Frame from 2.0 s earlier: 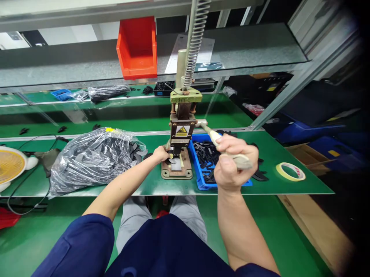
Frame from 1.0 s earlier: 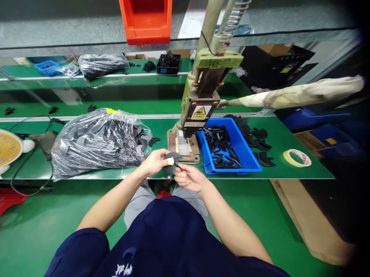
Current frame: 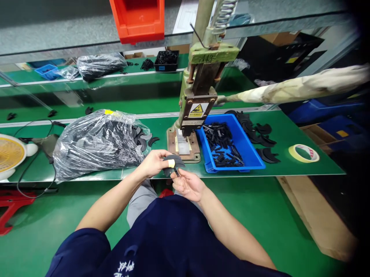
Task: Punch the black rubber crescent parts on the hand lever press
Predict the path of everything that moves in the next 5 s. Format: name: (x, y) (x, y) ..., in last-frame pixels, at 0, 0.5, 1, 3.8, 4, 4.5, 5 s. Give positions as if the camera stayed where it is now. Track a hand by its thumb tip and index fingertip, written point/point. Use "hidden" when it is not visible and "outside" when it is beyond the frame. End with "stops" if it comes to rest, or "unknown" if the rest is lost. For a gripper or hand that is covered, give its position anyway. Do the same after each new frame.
black rubber crescent assembly: (175, 162) (173, 163) (171, 163) (117, 108) stops
thin black plastic strip: hidden hidden hidden hidden (190, 170) (182, 177) (180, 179)
left hand: (177, 165)/(175, 161) (175, 166)/(174, 161) (175, 166)/(173, 162) (178, 159)/(181, 151) (187, 173)/(191, 166) (179, 177)/(182, 173) (176, 181)/(178, 180)
right hand: (176, 170)/(171, 176) (175, 170)/(178, 179) (175, 170)/(180, 180) unknown

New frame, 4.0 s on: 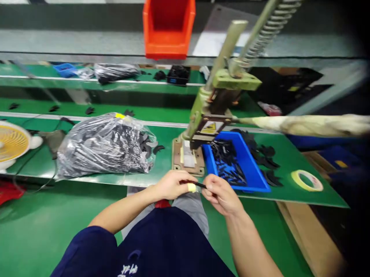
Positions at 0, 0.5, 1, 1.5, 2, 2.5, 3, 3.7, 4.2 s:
tape-wrapped press lever: (304, 125) (304, 125) (304, 125) (304, 125) (304, 125) (304, 125) (312, 128) (241, 156) (240, 156)
thin black plastic strip: (199, 185) (189, 191) (187, 193) (188, 184) (190, 151) (190, 151) (191, 152) (188, 153) hidden
left hand: (196, 188)/(200, 181) (187, 190)/(189, 187) (183, 194)/(184, 193) (183, 182)/(186, 183) (184, 151)/(185, 153) (186, 151)/(185, 154) (186, 153)/(188, 155) (180, 152)/(183, 151) (158, 151)/(160, 148)
right hand: (206, 183)/(209, 188) (193, 191)/(191, 191) (191, 193)/(187, 195) (192, 182)/(188, 185) (247, 160)/(242, 158) (334, 144)/(311, 135) outside/(330, 133) (245, 186)/(240, 193) (246, 187)/(241, 192)

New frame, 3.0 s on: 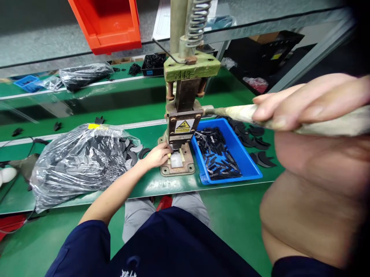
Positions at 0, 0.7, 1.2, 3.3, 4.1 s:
tape-wrapped press lever: (283, 117) (220, 151) stops
black rubber crescent: (144, 152) (144, 152) (146, 151) (167, 156) (167, 156)
left hand: (170, 154)/(173, 155) (164, 154)/(167, 151) (143, 157)/(145, 153) (168, 153)/(163, 151) (171, 153)/(168, 152)

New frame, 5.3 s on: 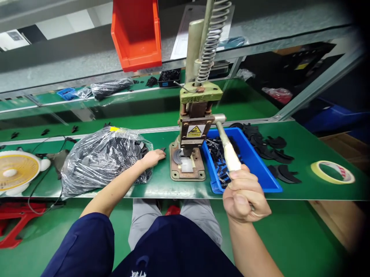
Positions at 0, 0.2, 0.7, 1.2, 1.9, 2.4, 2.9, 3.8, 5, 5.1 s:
tape-wrapped press lever: (231, 156) (231, 156) (231, 158) (230, 157) (230, 158) (230, 160) (239, 149) (260, 123) stops
black rubber crescent: (177, 157) (177, 157) (177, 157) (177, 157) (177, 157) (183, 160) (183, 160) (174, 179) (141, 125) (137, 123)
black rubber crescent: (162, 151) (162, 152) (165, 149) (180, 152) (181, 154) (181, 155) (183, 155) (175, 178) (141, 125) (137, 123)
left hand: (160, 157)/(164, 159) (157, 152)/(160, 149) (164, 154)/(162, 150) (181, 156)/(179, 152) (181, 157)/(180, 153) (181, 158)/(182, 154) (182, 156)/(178, 154) (172, 177)/(177, 173) (145, 124)/(144, 125) (143, 118)/(143, 119)
right hand: (236, 193)/(232, 197) (236, 192)/(233, 197) (236, 192)/(232, 197) (237, 195)/(233, 197) (242, 195)/(235, 200) (244, 198)/(237, 203) unknown

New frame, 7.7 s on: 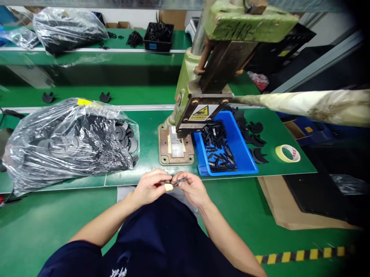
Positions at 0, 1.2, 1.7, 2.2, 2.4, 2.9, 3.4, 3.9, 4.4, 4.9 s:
tape-wrapped press lever: (306, 105) (306, 105) outside (249, 142) (234, 143) (237, 144) stops
thin black plastic strip: (177, 182) (176, 139) (176, 140) (177, 142) (175, 140) hidden hidden hidden hidden hidden
black rubber crescent: hidden hidden hidden hidden hidden (131, 138) (150, 145) (151, 144) (145, 138) (154, 145)
left hand: (171, 185)/(174, 179) (171, 139)/(172, 140) (173, 143)/(173, 144) (173, 146)/(174, 145) (171, 146)/(173, 143) (136, 147)/(136, 146) (140, 150)/(145, 152) (145, 146)/(149, 142) (150, 143)/(145, 138) (162, 150)/(154, 147)
right hand: (178, 184)/(178, 181) (247, 160)/(228, 160) unknown

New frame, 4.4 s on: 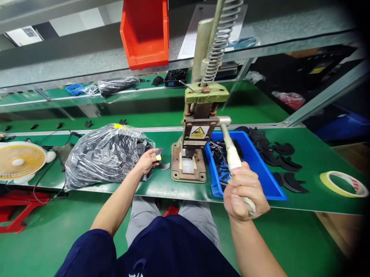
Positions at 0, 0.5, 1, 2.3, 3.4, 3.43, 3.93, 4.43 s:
black rubber crescent: (160, 152) (166, 158) (180, 160) stops
black rubber crescent: (165, 166) (165, 166) (165, 166) (165, 166) (165, 166) (165, 166) (163, 159) (160, 150)
left hand: (163, 157)/(159, 153) (172, 163)/(166, 161) (184, 155)/(178, 155) (183, 158)/(178, 155) (164, 159)/(163, 156) (163, 160)/(161, 157) (159, 161)/(157, 161) (155, 152)/(155, 148)

